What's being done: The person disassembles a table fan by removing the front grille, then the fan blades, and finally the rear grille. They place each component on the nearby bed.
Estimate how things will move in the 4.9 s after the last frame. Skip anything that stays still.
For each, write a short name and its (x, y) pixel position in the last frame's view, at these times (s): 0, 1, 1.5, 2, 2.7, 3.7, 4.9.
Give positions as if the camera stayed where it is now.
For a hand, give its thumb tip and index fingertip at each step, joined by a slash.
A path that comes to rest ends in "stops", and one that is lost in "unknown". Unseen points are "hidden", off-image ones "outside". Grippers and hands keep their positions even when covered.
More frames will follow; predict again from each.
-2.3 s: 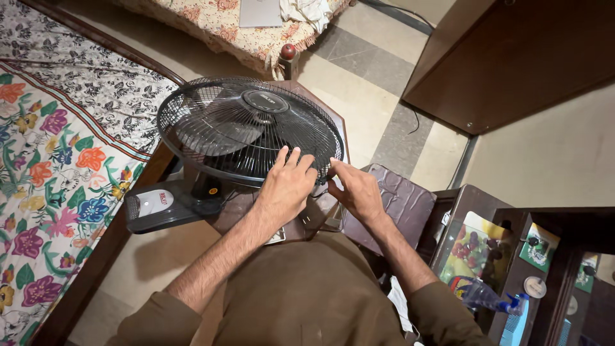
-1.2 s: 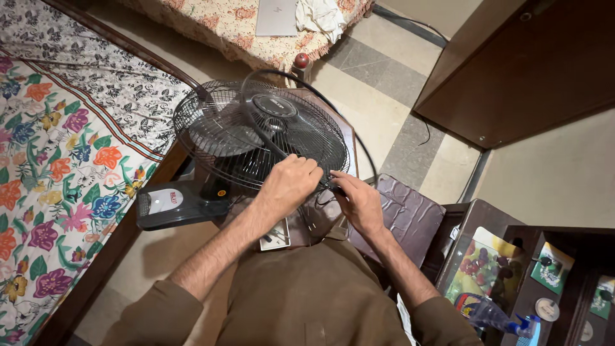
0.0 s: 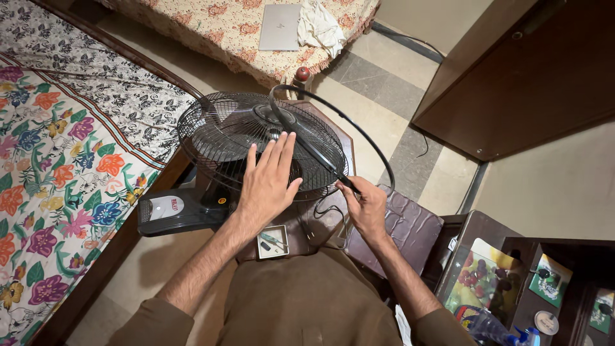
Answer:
black plastic grille ring: (332, 142) (324, 105) (288, 90) (183, 114) (131, 169) (114, 131) (114, 131)
left hand: (299, 181)/(290, 134) (266, 160)/(233, 133) (228, 189)/(187, 168) (110, 264)/(73, 249) (19, 276)/outside (80, 198)/(56, 196) (104, 159)/(113, 162)
right hand: (341, 184)/(340, 181) (335, 197)/(332, 188) (335, 202)/(335, 192) (235, 226)/(225, 203) (106, 225)/(130, 204) (134, 152)/(145, 132) (122, 145)/(128, 139)

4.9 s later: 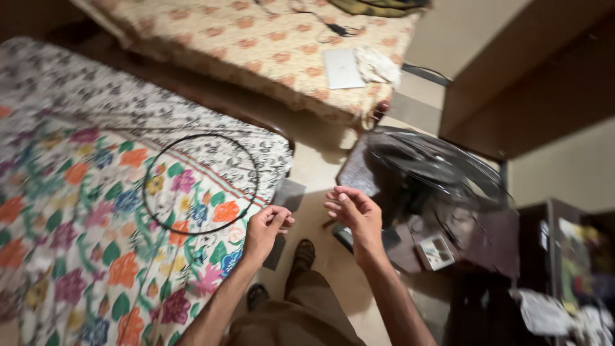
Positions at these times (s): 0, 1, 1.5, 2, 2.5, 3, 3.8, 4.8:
front wire fan grille: (437, 165) (447, 158) (446, 159) (458, 156) (416, 149) (242, 236) (153, 276) (133, 256)
left hand: (283, 213)/(288, 216) (374, 141)/(355, 141) (379, 145)/(362, 144) (385, 138)/(364, 137) (326, 163)/(297, 141) (184, 288)/(140, 269) (153, 339)/(122, 343) (180, 272)/(161, 276)
right hand: (343, 196)/(336, 190) (493, 168)/(499, 170) (482, 168)/(486, 172) (497, 163)/(504, 162) (475, 153)/(487, 136) (314, 204)/(328, 168) (206, 230)/(205, 209) (177, 249)/(172, 241)

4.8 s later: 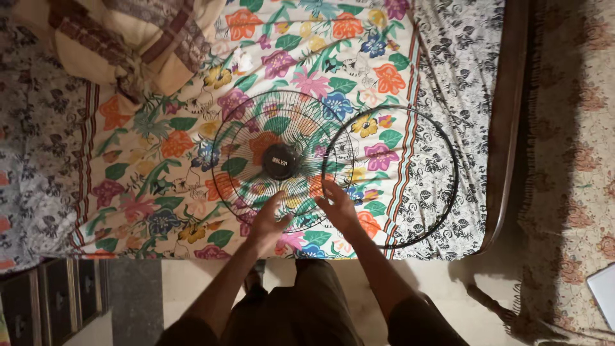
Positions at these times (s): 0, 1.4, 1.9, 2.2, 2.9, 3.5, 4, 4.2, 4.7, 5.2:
left hand: (291, 216)/(281, 191) outside outside outside outside outside outside outside outside outside
right hand: (317, 198)/(323, 182) outside outside outside outside outside outside outside outside outside

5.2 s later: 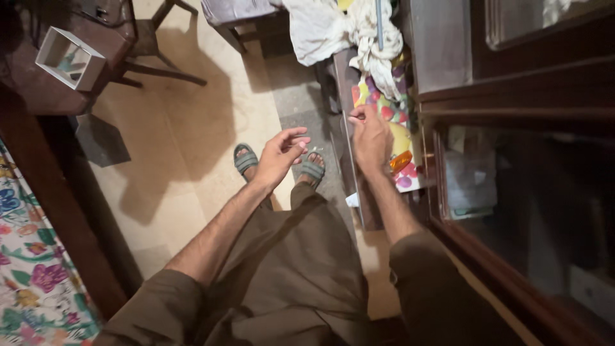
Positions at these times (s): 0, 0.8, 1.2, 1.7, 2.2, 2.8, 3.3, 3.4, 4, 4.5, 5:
dark-handled screwdriver: (363, 115) (167, 100) (113, 65) (111, 51) outside outside outside outside outside outside outside
left hand: (302, 145)/(304, 131) outside outside outside outside outside outside outside outside outside outside
right hand: (351, 118)/(355, 114) outside outside outside outside outside outside outside outside outside outside

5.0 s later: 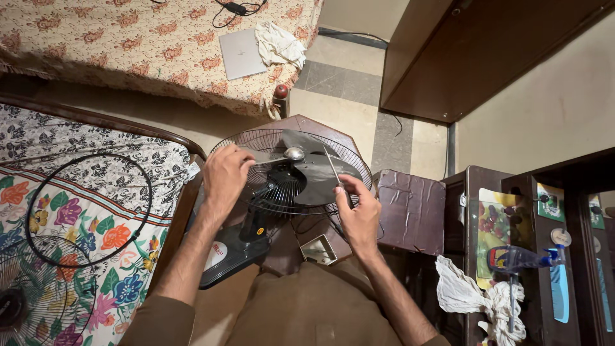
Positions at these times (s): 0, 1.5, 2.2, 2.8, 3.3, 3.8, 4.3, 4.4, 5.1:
dark-handled screwdriver: (337, 178) (301, 167) (299, 166) (300, 174) (298, 171) (299, 170) (298, 168) stops
left hand: (254, 163)/(250, 158) (251, 172)/(261, 165) (273, 189)/(285, 179) (308, 190)/(294, 185) (298, 185)/(289, 186) (299, 182)/(288, 188) (294, 184)/(282, 188) (296, 183)/(283, 189) (298, 175)/(286, 188)
right hand: (339, 189)/(342, 175) (301, 173)/(304, 160) (300, 177)/(297, 164) (308, 183)/(297, 168) (303, 184)/(291, 169) (304, 180)/(294, 165) (304, 180)/(293, 165) (304, 181)/(293, 165) (314, 148)/(304, 137)

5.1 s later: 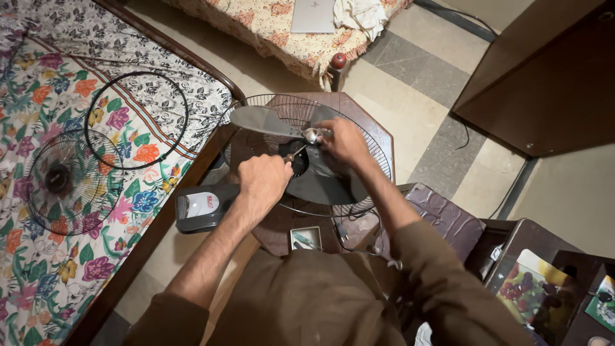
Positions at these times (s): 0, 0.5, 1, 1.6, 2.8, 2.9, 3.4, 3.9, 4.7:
grey three-blade fan propeller: (311, 137) (313, 136) (312, 136) (312, 137) (298, 142) stops
left hand: (291, 165)/(276, 175) (292, 158)/(275, 166) (288, 153)/(272, 169) (296, 163)/(282, 167) (283, 148)/(280, 165) (283, 148)/(280, 166) (284, 167)/(271, 159) (288, 161)/(271, 166) (283, 162)/(266, 172)
right hand: (322, 140)/(316, 125) (318, 141)/(316, 126) (316, 141)/(315, 124) (316, 143)/(315, 124) (291, 166)/(289, 151) (291, 156)/(291, 155) (294, 158)/(291, 154) (296, 160)/(297, 156) (297, 182)/(303, 176)

